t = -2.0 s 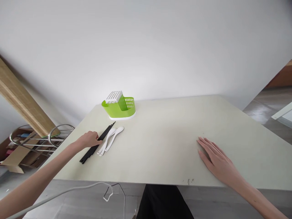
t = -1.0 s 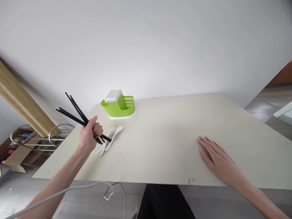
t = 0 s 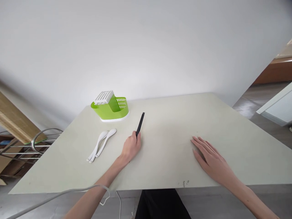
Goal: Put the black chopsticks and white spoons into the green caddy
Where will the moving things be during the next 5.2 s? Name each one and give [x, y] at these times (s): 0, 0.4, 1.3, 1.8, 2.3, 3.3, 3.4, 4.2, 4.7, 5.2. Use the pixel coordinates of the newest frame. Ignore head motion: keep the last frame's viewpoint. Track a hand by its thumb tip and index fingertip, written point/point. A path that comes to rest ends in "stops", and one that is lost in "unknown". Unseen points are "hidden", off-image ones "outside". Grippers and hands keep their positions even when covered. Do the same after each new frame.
green utensil caddy: [110, 108] [110, 108] [110, 108] [110, 108] [110, 108] [110, 108] [110, 108] [110, 108] [110, 108] [133, 102]
pair of black chopsticks: [138, 130] [142, 136] [147, 135] [141, 142] stops
pair of black chopsticks: [138, 130] [142, 136] [147, 135] [142, 142] stops
pair of black chopsticks: [138, 130] [142, 136] [147, 136] [143, 143] stops
white soup spoon: [98, 144] [98, 144] [98, 144] [98, 144] [106, 135] [167, 132] [168, 134] [163, 141] stops
two white soup spoons: [105, 142] [105, 142] [105, 142] [105, 142] [112, 133] [172, 132] [173, 133] [172, 144] stops
left hand: [141, 133]/[139, 139] [144, 137]/[144, 136] [149, 143]/[145, 131] [108, 142]/[94, 138] [110, 140]/[105, 146] [165, 137]/[161, 140] [167, 138]/[162, 140] [168, 143]/[163, 133] [107, 99]/[103, 94] [131, 97]/[128, 91]

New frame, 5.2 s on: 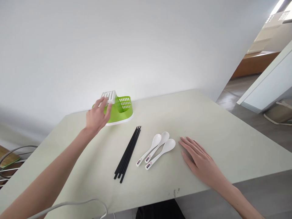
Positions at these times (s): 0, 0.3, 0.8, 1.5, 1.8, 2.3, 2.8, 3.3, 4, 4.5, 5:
green utensil caddy: [116, 109] [137, 108] [142, 111] stops
pair of black chopsticks: [127, 152] [127, 152] [127, 152] [127, 152] [127, 152] [127, 152] [124, 153] [113, 149] [116, 138] [127, 142] [131, 143]
left hand: [111, 105]/[108, 99] [138, 104]/[134, 96] [132, 117]/[132, 105] [112, 130]/[116, 137] [116, 134]/[117, 138] [127, 148]/[122, 149] [126, 148]/[122, 148] [117, 147]/[115, 148] [121, 139]/[120, 140] [127, 134]/[129, 135] [136, 141]/[137, 141]
right hand: [184, 155]/[178, 141] [184, 155]/[178, 142] [183, 154]/[179, 142] [178, 134]/[174, 123] [158, 120]/[154, 110] [159, 124]/[154, 114] [194, 141]/[193, 134] [193, 144]/[191, 138] [194, 144]/[191, 138] [146, 162]/[136, 161] [151, 157]/[155, 166]

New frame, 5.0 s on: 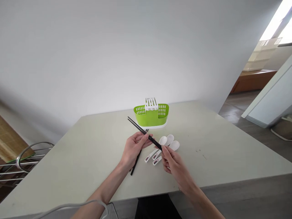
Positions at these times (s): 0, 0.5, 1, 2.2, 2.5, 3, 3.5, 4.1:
pair of black chopsticks: [146, 134] [149, 136] [114, 99] [133, 103] [136, 103] stops
pair of black chopsticks: [136, 159] [136, 159] [136, 159] [136, 159] [136, 159] [136, 159] [136, 159] [127, 149]
left hand: [149, 134]/[149, 136] [148, 131]/[150, 134] [118, 97]/[117, 100] [136, 104]/[133, 105] [138, 105]/[135, 105] [139, 106]/[134, 107] [140, 128]/[136, 129] [133, 143]/[132, 143]
right hand: [162, 145]/[163, 157] [168, 148]/[166, 157] [196, 145]/[191, 144] [193, 146]/[189, 148] stops

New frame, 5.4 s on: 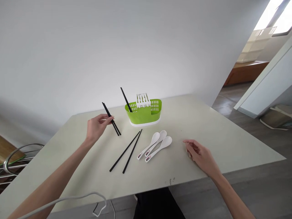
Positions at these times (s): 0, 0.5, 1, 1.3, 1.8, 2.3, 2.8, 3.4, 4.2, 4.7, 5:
pair of black chopsticks: [111, 119] [108, 122] [107, 118] [103, 101] [121, 99] [124, 100] stops
pair of black chopsticks: [129, 151] [129, 151] [129, 151] [129, 151] [129, 151] [129, 151] [129, 151] [128, 151] [107, 125] [108, 128] [101, 102]
left hand: [114, 117]/[111, 119] [112, 119]/[109, 121] [110, 116]/[107, 116] [104, 98]/[102, 100] [125, 99]/[120, 99] [128, 102]/[123, 103] [129, 103]/[123, 104] [132, 148]/[130, 145] [113, 128]/[109, 128] [115, 128]/[109, 131] [110, 103]/[105, 105]

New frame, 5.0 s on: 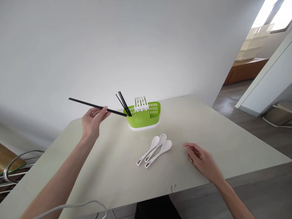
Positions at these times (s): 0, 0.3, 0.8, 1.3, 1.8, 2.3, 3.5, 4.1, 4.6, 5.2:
pair of black chopsticks: [98, 107] [108, 100] [117, 102] [121, 107] stops
left hand: [108, 108]/[102, 110] [117, 102]/[111, 104] [126, 108]/[121, 108] [120, 108]/[115, 110] [141, 144]/[140, 145] [148, 149]/[145, 149] [148, 149]/[145, 147] [146, 147]/[143, 146] [145, 145]/[144, 146] [144, 145]/[144, 146]

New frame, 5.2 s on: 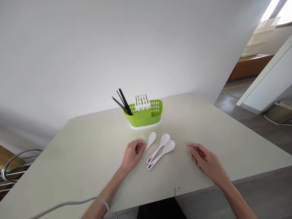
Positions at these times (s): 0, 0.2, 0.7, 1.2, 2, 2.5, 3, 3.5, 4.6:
white soup spoon: [148, 145] [148, 145] [149, 144] [135, 139] [151, 145] [166, 141] [159, 175] [113, 109] [120, 113]
left hand: [146, 146]/[145, 146] [146, 145]/[145, 146] [147, 150]/[146, 146] [130, 142]/[132, 148] [151, 157]/[155, 156] [143, 156]/[142, 153] [159, 180]/[158, 170] [106, 113]/[104, 111] [120, 118]/[116, 114]
right hand: [191, 148]/[187, 148] [191, 148]/[187, 148] [190, 148]/[187, 147] [190, 148]/[187, 147] [147, 153]/[145, 152] [164, 147]/[163, 155] [165, 174]/[167, 187] [203, 141]/[195, 143] [204, 141]/[197, 142]

